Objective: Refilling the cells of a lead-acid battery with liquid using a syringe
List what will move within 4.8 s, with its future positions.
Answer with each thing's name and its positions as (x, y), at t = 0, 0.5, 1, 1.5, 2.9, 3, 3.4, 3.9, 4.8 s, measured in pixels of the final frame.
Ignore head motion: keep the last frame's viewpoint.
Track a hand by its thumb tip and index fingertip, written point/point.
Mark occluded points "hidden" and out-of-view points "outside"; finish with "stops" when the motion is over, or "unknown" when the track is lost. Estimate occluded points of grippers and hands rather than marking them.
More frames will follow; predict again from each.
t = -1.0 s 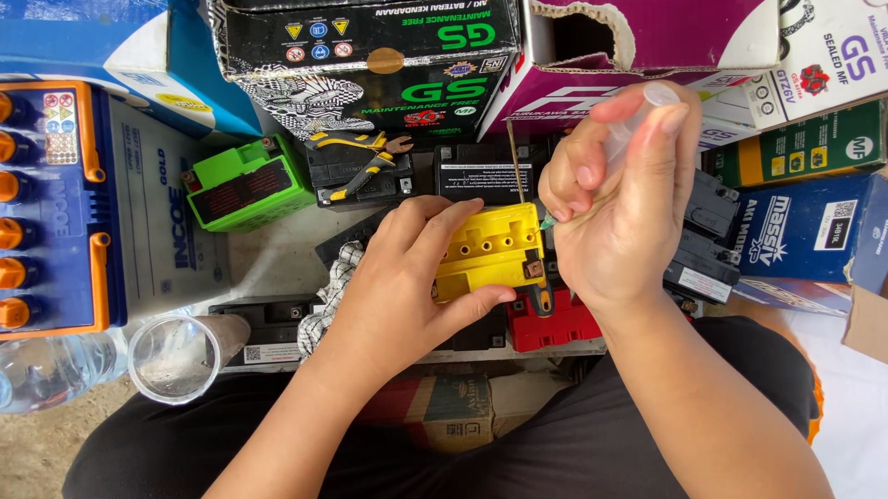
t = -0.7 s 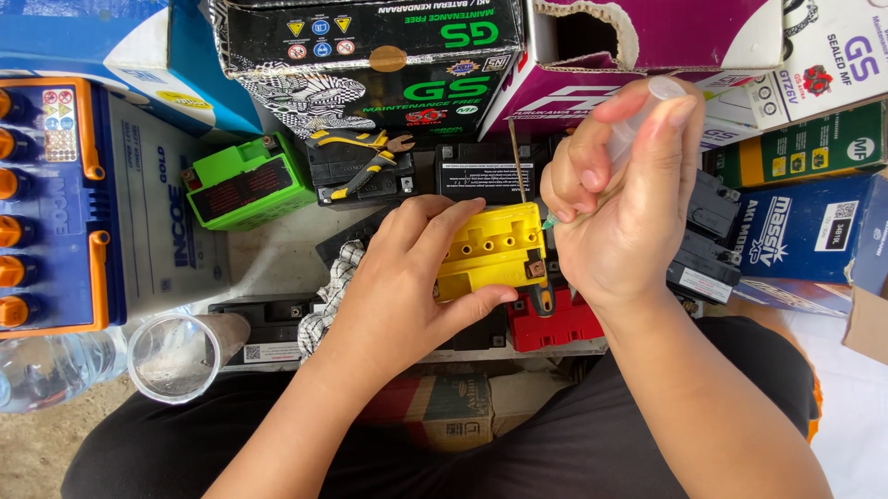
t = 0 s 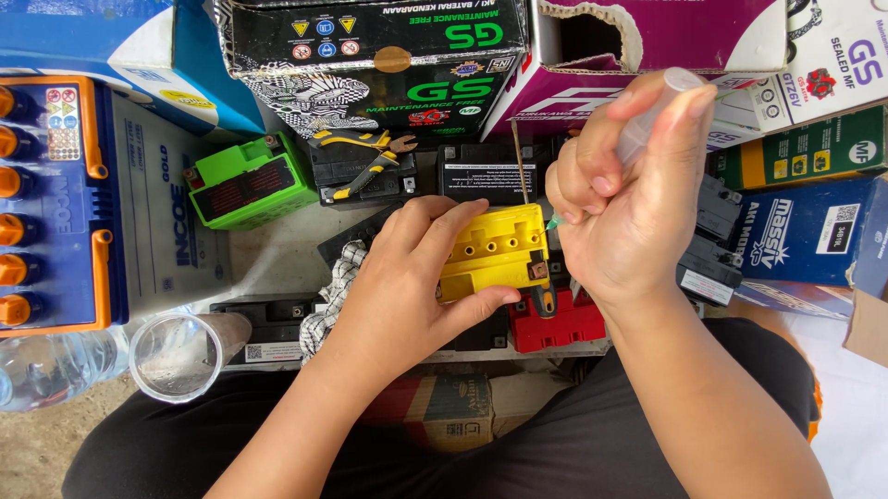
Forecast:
clear plastic syringe with green needle hub: (627, 144) (638, 137) (641, 136) (653, 138) outside outside outside (421, 244) (649, 230)
left hand: (513, 296)/(482, 201) (511, 296)/(480, 200) (513, 296)/(481, 202) (513, 295)/(481, 202) (240, 417)/(285, 253) (126, 357)/(159, 269) (291, 227)/(220, 230) (461, 288)/(444, 245) (511, 324)/(477, 231)
right hand: (712, 108)/(625, 118) (733, 98)/(635, 112) (736, 98)/(640, 109) (753, 111)/(655, 119) unknown

